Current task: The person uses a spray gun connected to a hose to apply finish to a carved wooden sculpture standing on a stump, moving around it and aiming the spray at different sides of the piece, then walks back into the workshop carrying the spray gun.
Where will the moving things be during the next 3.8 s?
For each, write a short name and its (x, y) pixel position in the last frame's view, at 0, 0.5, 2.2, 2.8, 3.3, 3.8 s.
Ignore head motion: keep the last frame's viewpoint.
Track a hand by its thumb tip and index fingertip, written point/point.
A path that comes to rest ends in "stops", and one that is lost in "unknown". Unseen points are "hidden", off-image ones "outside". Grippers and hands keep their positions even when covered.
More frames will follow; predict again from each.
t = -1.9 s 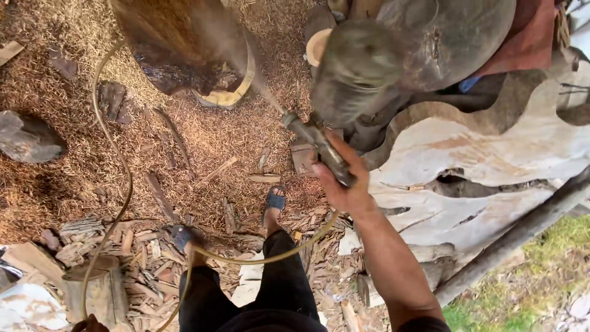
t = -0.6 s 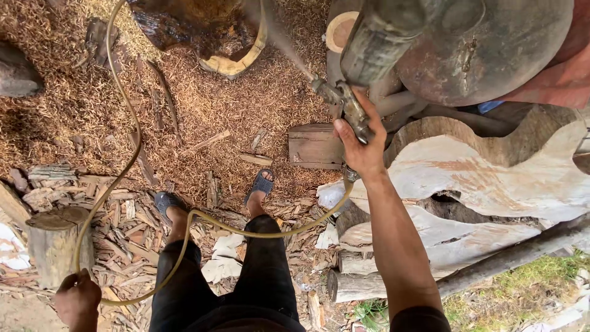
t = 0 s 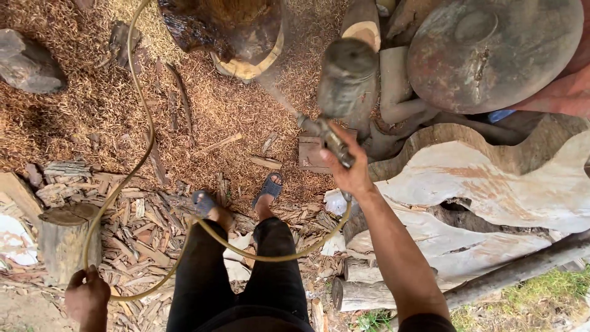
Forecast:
metal spray gun with cup: (329, 135) (356, 115) (379, 36) (328, 102) (263, 125) (285, 146)
yellowish air hose: (195, 219) (192, 207) (242, 201) (205, 199) (186, 183) (217, 146)
left hand: (92, 268)/(88, 274) (105, 253)/(101, 258) (143, 258)/(143, 264) (125, 240)/(126, 248) (122, 198)/(120, 204) (157, 160)/(153, 163)
right hand: (323, 154)/(330, 124) (341, 134)/(365, 103) (369, 57)/(374, 27) (315, 119)/(328, 94) (257, 150)/(267, 127) (286, 162)/(291, 143)

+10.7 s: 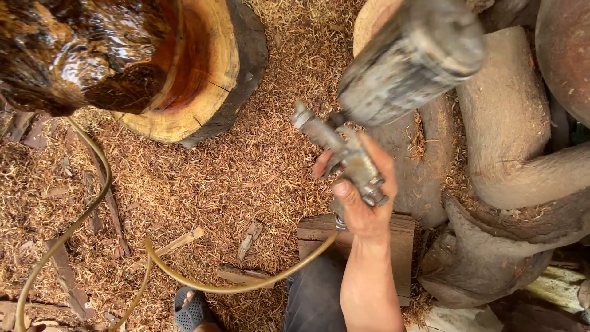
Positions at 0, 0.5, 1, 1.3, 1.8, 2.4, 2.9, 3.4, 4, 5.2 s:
metal spray gun with cup: (348, 148) (323, 154) (419, 203) (314, 289) (306, 300) outside outside outside outside outside
yellowish air hose: hidden hidden (154, 250) (161, 267) (138, 270) (114, 253) (88, 237) (62, 240) (55, 236) (93, 235)
right hand: (337, 188)/(360, 141) (314, 197)/(332, 146) (398, 266)/(439, 193) outside/(327, 285) outside/(308, 290) outside outside outside outside outside

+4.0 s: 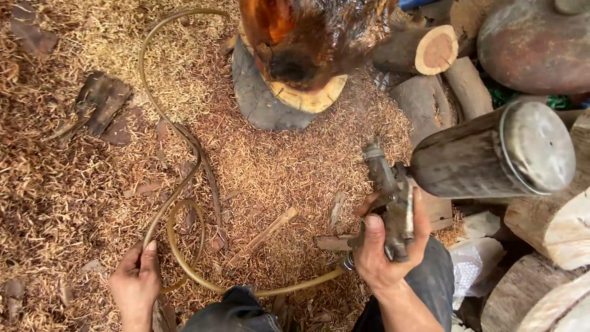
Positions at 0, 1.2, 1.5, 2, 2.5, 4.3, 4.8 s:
metal spray gun with cup: (398, 189) (386, 171) (402, 150) (348, 170) (346, 145) outside outside
yellowish air hose: (172, 217) (201, 216) (189, 209) (200, 216) (173, 226) hidden (274, 237)
right hand: (369, 216)/(407, 193) (371, 209)/(400, 168) (371, 195)/(415, 149) (330, 207)/(357, 157) (321, 174)/(360, 139) outside outside

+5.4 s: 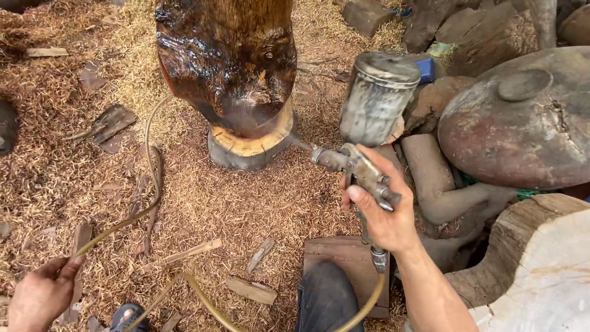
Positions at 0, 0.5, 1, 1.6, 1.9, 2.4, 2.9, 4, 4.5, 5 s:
metal spray gun with cup: (361, 164) (364, 152) (252, 127) (124, 147) (62, 53) (41, 13) outside outside outside outside
yellowish air hose: (184, 274) (180, 260) (115, 201) (12, 171) outside outside outside outside (189, 41) (183, 49)
left hand: (77, 260)/(64, 267) (89, 251)/(77, 254) outside outside outside outside outside outside (187, 18)/(187, 17) (178, 37)/(176, 38)
right hand: (354, 188)/(362, 149) (354, 177)/(372, 138) (230, 155)/(249, 108) (78, 182)/(126, 150) outside/(61, 55) outside/(41, 17) outside outside outside outside

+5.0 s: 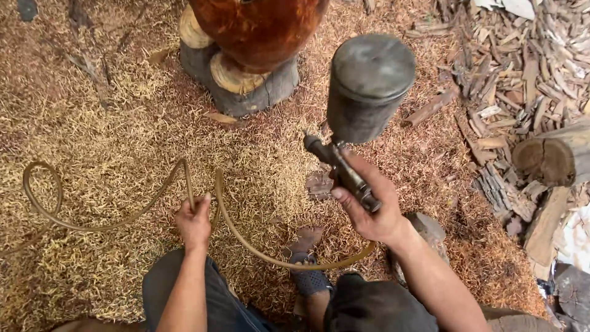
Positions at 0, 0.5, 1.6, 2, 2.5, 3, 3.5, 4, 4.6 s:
metal spray gun with cup: (338, 159) (341, 127) (378, 164) (389, 171) (498, 129) (397, 158) (366, 168) (373, 159) (431, 140)
yellowish air hose: (218, 180) (191, 172) (212, 173) (228, 174) (220, 163) (229, 174) (223, 176) (223, 176) (198, 174)
left hand: (208, 195)/(207, 203) (187, 192)/(198, 202) (177, 196)/(191, 200) (179, 196)/(193, 202) (180, 197)/(195, 203) (179, 201)/(195, 205) (178, 205)/(193, 208) (173, 211)/(186, 214) (137, 222)/(157, 221)
right hand: (332, 196)/(341, 159) (335, 183)/(372, 130) (360, 197)/(383, 159) (385, 206)/(405, 171) (468, 157)/(507, 127) (393, 193)/(406, 157) (364, 196)/(377, 165) (367, 183)/(378, 156) (407, 169)/(439, 139)

